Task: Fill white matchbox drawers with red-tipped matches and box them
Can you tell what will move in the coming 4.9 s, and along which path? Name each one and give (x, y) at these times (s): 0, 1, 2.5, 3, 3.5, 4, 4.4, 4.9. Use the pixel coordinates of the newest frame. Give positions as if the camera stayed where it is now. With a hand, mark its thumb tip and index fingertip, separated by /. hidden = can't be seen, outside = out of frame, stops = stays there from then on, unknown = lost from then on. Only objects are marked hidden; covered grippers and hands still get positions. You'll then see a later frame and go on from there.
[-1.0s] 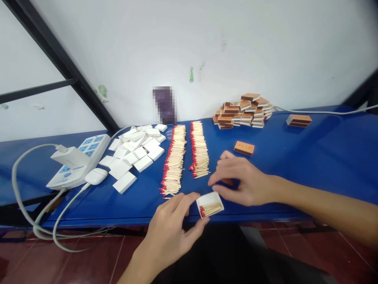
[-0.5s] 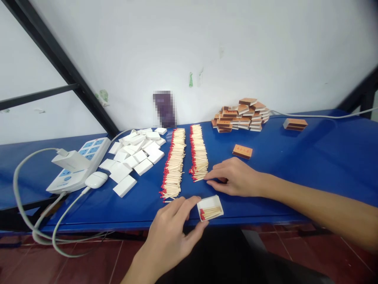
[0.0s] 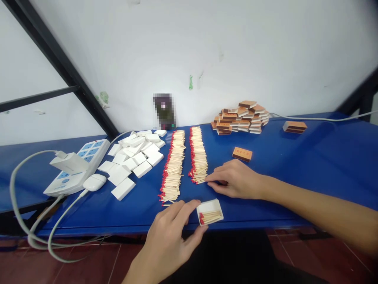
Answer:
left hand: (203, 221)/(201, 204) (167, 126)/(161, 126) (161, 122)/(155, 123) (177, 199)/(187, 193) (184, 216)/(204, 227) (185, 216)/(196, 211) (186, 214)/(194, 210) (190, 215)/(197, 201)
right hand: (211, 184)/(206, 186) (211, 184)/(210, 188) (213, 186)/(214, 189) (210, 184)/(209, 190) (209, 185)/(208, 191) (208, 185)/(205, 191) (207, 184)/(202, 188) (209, 185)/(206, 189)

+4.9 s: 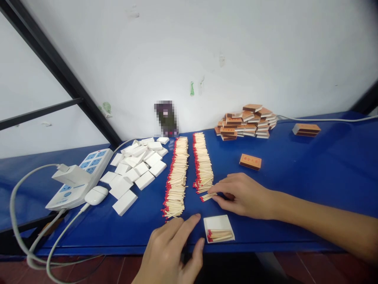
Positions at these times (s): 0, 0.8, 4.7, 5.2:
right hand: (215, 197)/(213, 202) (214, 200)/(206, 199) (215, 196)/(206, 195) (215, 195)/(207, 196)

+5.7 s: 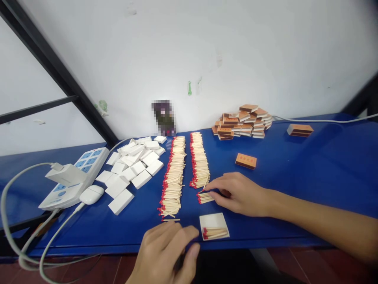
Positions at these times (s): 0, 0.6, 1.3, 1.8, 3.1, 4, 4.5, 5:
right hand: (211, 194)/(203, 194) (212, 196)/(206, 199) (215, 203)/(204, 207) (214, 202)/(201, 205) (210, 183)/(208, 184) (213, 187)/(214, 190) (218, 203)/(220, 204) (219, 206)/(221, 208)

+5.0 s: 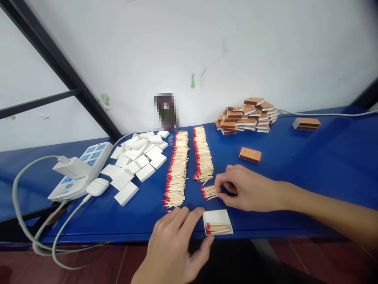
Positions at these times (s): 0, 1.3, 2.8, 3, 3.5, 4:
bunch of red-tipped matches: (210, 192) (211, 196) (217, 198) stops
right hand: (222, 197)/(224, 200) (217, 199)/(217, 197) (223, 207)/(223, 197) stops

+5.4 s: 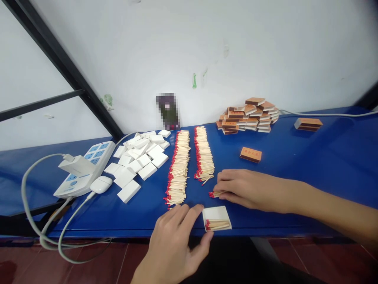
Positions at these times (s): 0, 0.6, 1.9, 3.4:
bunch of red-tipped matches: (218, 193) (218, 193) (220, 189) (211, 213)
right hand: (219, 197)/(219, 201) (220, 195)/(219, 197) (224, 194)/(219, 197) (214, 218)/(214, 220)

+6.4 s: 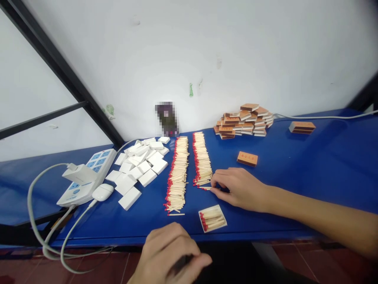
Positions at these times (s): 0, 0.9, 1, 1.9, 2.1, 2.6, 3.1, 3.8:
left hand: (204, 246)/(198, 260) (203, 229)/(198, 207) (205, 229)/(199, 206) (205, 229)/(201, 209) stops
right hand: (212, 188)/(217, 191) (213, 189)/(218, 192) (212, 190)/(216, 192) (207, 191)/(211, 193) (208, 191)/(205, 190) (211, 189)/(204, 188) (210, 190)/(204, 189) (210, 193)/(205, 192)

